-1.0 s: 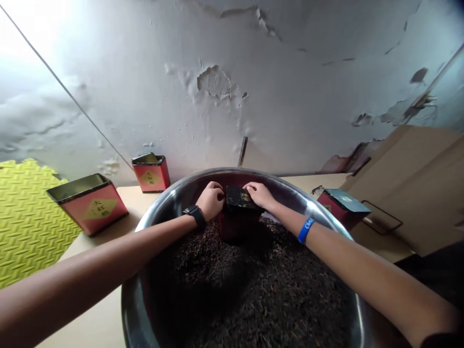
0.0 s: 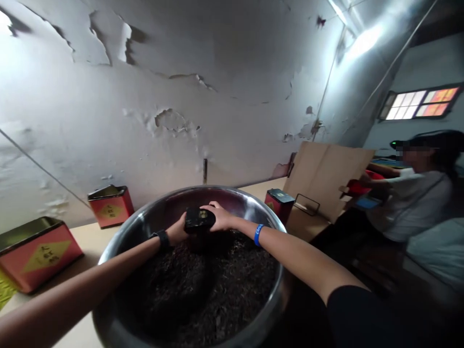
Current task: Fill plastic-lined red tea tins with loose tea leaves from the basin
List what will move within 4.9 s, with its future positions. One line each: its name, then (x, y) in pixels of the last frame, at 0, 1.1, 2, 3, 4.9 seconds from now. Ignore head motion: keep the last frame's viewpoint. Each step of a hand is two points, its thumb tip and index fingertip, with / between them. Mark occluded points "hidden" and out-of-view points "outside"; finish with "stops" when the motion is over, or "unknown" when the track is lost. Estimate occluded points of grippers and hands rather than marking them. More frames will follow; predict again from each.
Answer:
red tea tin: (199, 232) (310, 208) hidden (288, 204) hidden
black tin lid: (199, 218) (311, 194) hidden (288, 194) hidden
red tea tin: (38, 254) hidden (32, 256) (204, 226) (210, 240)
right hand: (211, 234)/(202, 209) (305, 199)/(309, 194) (33, 243)/(34, 235) (209, 226)/(209, 223) (206, 241)/(200, 240)

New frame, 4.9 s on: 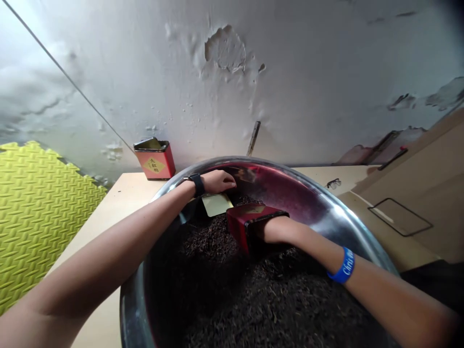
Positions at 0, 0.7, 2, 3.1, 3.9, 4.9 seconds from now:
red tea tin: (254, 225) (249, 209) (253, 211) (259, 216) (257, 214) (253, 213)
clear plastic liner bag: hidden (257, 195) (256, 187) (265, 198) (267, 189) (264, 190)
left hand: (237, 184)/(239, 186) (244, 184)/(253, 177) (244, 177)/(252, 186) (259, 188)/(273, 165) (259, 175)/(271, 166) (248, 179)/(257, 178)
right hand: (253, 231)/(244, 225) (275, 185)/(266, 184) (263, 213)/(254, 198) (263, 189)/(260, 184) (276, 198)/(268, 177) (276, 197)/(271, 208)

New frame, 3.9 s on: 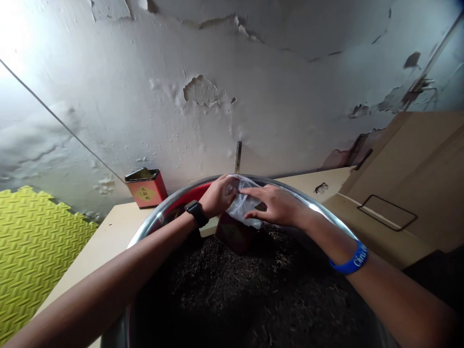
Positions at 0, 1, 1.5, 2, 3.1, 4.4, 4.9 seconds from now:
clear plastic liner bag: (244, 203) (243, 204) (245, 213) (244, 216) (245, 204) (243, 218) (241, 226)
left hand: (236, 191)/(245, 182) (230, 196)/(238, 194) (227, 200)/(237, 194) (227, 213)/(239, 203) (227, 202)/(225, 200) (230, 212)/(238, 207) (230, 211)/(234, 210)
right hand: (250, 210)/(243, 192) (251, 210)/(251, 220) (255, 230)/(263, 213) unknown

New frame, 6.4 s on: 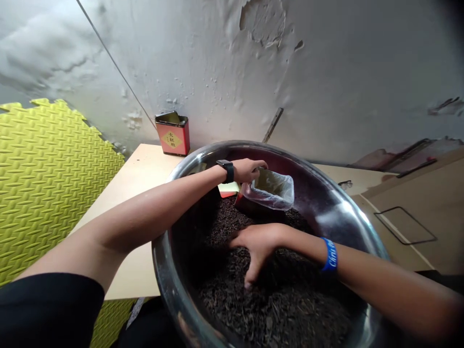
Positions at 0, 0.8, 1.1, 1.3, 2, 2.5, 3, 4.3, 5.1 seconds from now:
handful of dark tea leaves: hidden (270, 240) (276, 178) (273, 180) (270, 182) (269, 181) (270, 181) hidden hidden
left hand: (258, 173)/(268, 169) (259, 174)/(267, 170) (261, 176)/(266, 172) (260, 176)/(267, 171) (259, 176)/(265, 173) (259, 176)/(266, 173) (259, 175)/(267, 172) (261, 176)/(267, 172) (296, 278)/(312, 262)
right hand: (252, 290)/(228, 254) (273, 258)/(255, 238) (271, 191)/(264, 177) (263, 189)/(262, 175) (264, 188)/(262, 172) (265, 188)/(261, 173) (264, 187)/(262, 174) (268, 178)/(264, 179) (271, 180)/(267, 171)

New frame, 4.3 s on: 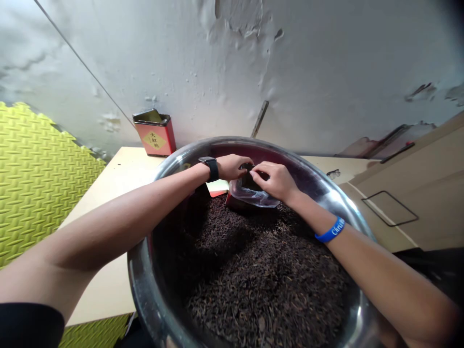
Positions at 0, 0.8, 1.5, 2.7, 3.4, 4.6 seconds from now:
red tea tin: (252, 197) (258, 189) (254, 178) (257, 196) (258, 191) (258, 191)
clear plastic liner bag: (254, 192) (256, 186) (248, 173) (256, 194) (258, 187) (258, 187)
left hand: (247, 172)/(254, 167) (286, 275)/(302, 256) (290, 230)/(300, 226) (264, 177)/(265, 177) (265, 183)/(266, 179) (256, 170)/(261, 169)
right hand: (253, 174)/(250, 175) (258, 176)/(254, 167) (262, 173)/(252, 167) (265, 168)/(254, 164) unknown

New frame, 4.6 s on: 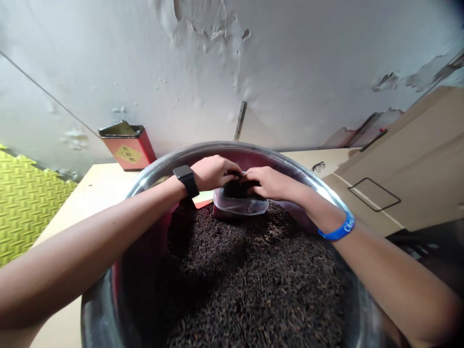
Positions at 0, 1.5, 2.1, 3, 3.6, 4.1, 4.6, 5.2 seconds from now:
clear plastic liner bag: (240, 197) (240, 197) (240, 197) (240, 197) (240, 197) (240, 197) (240, 197) (241, 185)
left hand: (236, 177)/(242, 175) (272, 250)/(289, 250) (242, 181)/(253, 177) (245, 185)/(253, 179) (235, 164)/(240, 165) (278, 250)/(278, 245) (253, 272)/(261, 254) (271, 228)/(277, 222)
right hand: (250, 189)/(237, 185) (257, 168)/(247, 163) (259, 163)/(250, 158) (235, 288)/(216, 276) (248, 186)/(236, 183) (241, 192)/(234, 193) (243, 190)/(234, 192) (248, 173)/(242, 175)

